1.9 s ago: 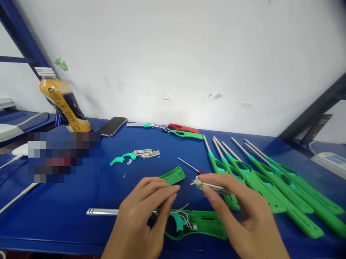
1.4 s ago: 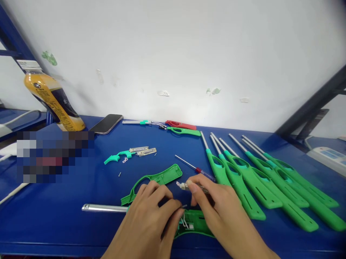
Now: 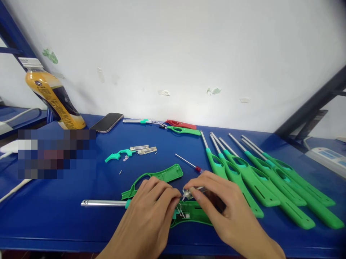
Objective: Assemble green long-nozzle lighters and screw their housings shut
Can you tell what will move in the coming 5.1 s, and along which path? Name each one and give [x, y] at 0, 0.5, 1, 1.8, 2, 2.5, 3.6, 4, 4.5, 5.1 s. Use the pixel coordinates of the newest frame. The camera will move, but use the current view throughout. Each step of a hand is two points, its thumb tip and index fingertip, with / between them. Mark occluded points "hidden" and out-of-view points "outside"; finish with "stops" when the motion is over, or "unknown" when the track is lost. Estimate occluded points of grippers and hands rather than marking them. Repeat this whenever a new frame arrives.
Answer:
clear lighter fuel tank: [197, 191] [195, 194] [194, 195] [195, 197] [195, 196] [197, 197] [195, 205] [195, 205] [195, 205] [198, 205]
left hand: [173, 195]/[182, 200] [172, 195]/[180, 203] [170, 194]/[179, 202] [168, 194]/[178, 204] [169, 194]/[178, 203] [170, 195]/[179, 202] [170, 213]/[180, 210] [171, 212]/[185, 211] [176, 215]/[182, 220] [179, 212]/[183, 214]
right hand: [192, 189]/[184, 193] [189, 193]/[178, 194] [190, 194]/[181, 195] [192, 196]/[185, 202] [191, 197]/[185, 201] [189, 199]/[185, 197] [196, 204]/[186, 208] [196, 205]/[188, 211] [196, 205]/[189, 212] [195, 205]/[183, 196]

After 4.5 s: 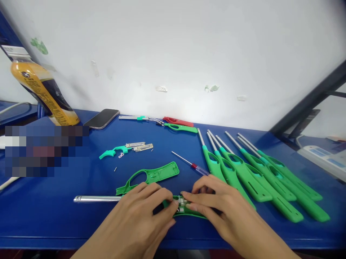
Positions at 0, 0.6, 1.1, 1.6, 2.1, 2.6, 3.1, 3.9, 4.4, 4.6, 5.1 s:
green long-nozzle lighter body: [170, 206] [170, 205] [170, 205] [169, 204] [169, 206] [168, 205] [167, 205] [156, 208] stops
green lighter housing cover: [150, 176] [150, 176] [150, 176] [150, 176] [150, 176] [150, 176] [150, 176] [152, 181] [168, 187] [176, 178] [175, 187]
left hand: [171, 211]/[177, 216] [174, 208]/[178, 210] [171, 208]/[175, 217] [163, 210]/[173, 213] [159, 210]/[174, 202] [162, 210]/[177, 181] [164, 206]/[175, 195] [139, 170]/[140, 175] [146, 169]/[152, 171] [144, 166]/[155, 179] [145, 179]/[150, 188]
right hand: [192, 202]/[184, 208] [190, 201]/[179, 192] [193, 200]/[188, 210] [196, 200]/[192, 216] [195, 198]/[192, 213] [195, 199]/[191, 214] [194, 200]/[183, 205] [198, 187]/[189, 185] [196, 186]/[186, 172] [207, 179]/[197, 174] [216, 182]/[198, 183]

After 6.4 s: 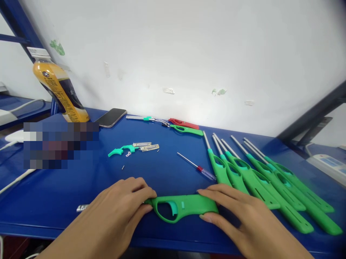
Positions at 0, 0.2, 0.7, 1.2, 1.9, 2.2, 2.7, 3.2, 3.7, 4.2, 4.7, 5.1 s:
green long-nozzle lighter body: [164, 208] [164, 208] [164, 208] [164, 207] [168, 198] [169, 200] [175, 196] [172, 206] [171, 204] [170, 205] [168, 203] [164, 201]
green lighter housing cover: [182, 205] [182, 205] [181, 205] [182, 205] [181, 196] [181, 197] [191, 197] [190, 206] [189, 201] [186, 205] [183, 207] [178, 207]
left hand: [144, 193]/[154, 207] [144, 193]/[153, 210] [145, 197]/[152, 209] [134, 198]/[154, 200] [146, 189]/[163, 196] [152, 186]/[167, 196] [143, 181]/[155, 188] [138, 191]/[164, 198] [139, 193]/[165, 193] [146, 191]/[162, 192] [152, 206]/[170, 194] [151, 190]/[156, 206]
right hand: [203, 207]/[195, 192] [204, 205]/[194, 191] [204, 210]/[193, 195] [206, 208]/[195, 197] [188, 204]/[183, 197] [194, 204]/[187, 196] [202, 204]/[197, 202] [203, 218]/[192, 204] [193, 203]/[188, 199] [189, 207]/[183, 199] [190, 213]/[182, 200] [178, 208]/[175, 191]

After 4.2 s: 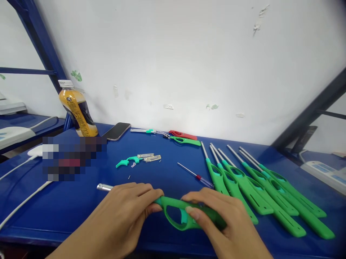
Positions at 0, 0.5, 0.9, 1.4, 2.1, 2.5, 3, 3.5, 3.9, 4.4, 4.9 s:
green long-nozzle lighter body: [172, 208] [171, 206] [167, 206] [156, 197] [165, 197] [154, 195] [152, 199] [146, 203] [149, 209] [160, 207] [162, 205]
green lighter housing cover: [187, 209] [184, 210] [180, 212] [167, 205] [175, 205] [176, 203] [177, 201] [179, 199] [177, 216] [184, 221] [180, 216]
small screwdriver with red and purple handle: [196, 176] [196, 176] [196, 176] [197, 176] [216, 173] [216, 174] [202, 177] [198, 176] stops
left hand: [152, 196]/[165, 197] [157, 210]/[172, 199] [156, 196]/[160, 212] [149, 184]/[157, 187] [174, 187]/[180, 184] [180, 204]/[194, 197] [183, 204]/[190, 198] [176, 203]/[183, 185] [171, 209]/[189, 200] unknown
right hand: [188, 209]/[183, 204] [189, 213]/[182, 204] [180, 212]/[176, 198] [203, 179]/[197, 175] [223, 173]/[217, 168] [221, 173]/[214, 170] [206, 177]/[199, 176] [186, 205]/[183, 188] [184, 214]/[184, 205] [188, 215]/[196, 225] [184, 216]/[191, 203]

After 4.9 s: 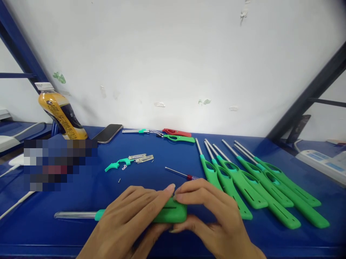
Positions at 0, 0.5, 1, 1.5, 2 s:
green long-nozzle lighter body: [138, 214] [128, 200] [139, 204] stops
small screwdriver with red and purple handle: [187, 176] [187, 176] [192, 172] [201, 168] [198, 167]
left hand: [160, 214]/[177, 191] [156, 202]/[175, 191] [149, 177]/[151, 177] [152, 167]/[149, 159] [150, 162]/[147, 168]
right hand: [169, 220]/[177, 206] [177, 194]/[175, 188] [194, 173]/[194, 174] [198, 169]/[197, 172] [197, 169]/[195, 168]

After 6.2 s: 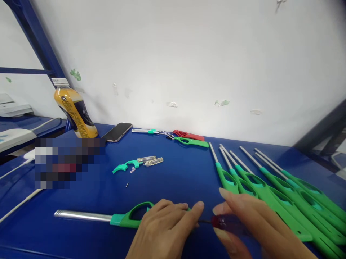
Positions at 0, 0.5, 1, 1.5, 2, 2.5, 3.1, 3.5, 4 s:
green long-nozzle lighter body: [138, 217] [137, 217] [137, 216] [134, 216] [140, 221] [143, 225] [147, 229] stops
small screwdriver with red and purple handle: hidden hidden hidden [215, 207] [213, 208] [231, 216] [225, 219] [229, 218] [230, 217]
left hand: [194, 224]/[204, 205] [194, 218]/[201, 204] [191, 220]/[204, 205] [183, 222]/[199, 209] [188, 237]/[202, 221] unknown

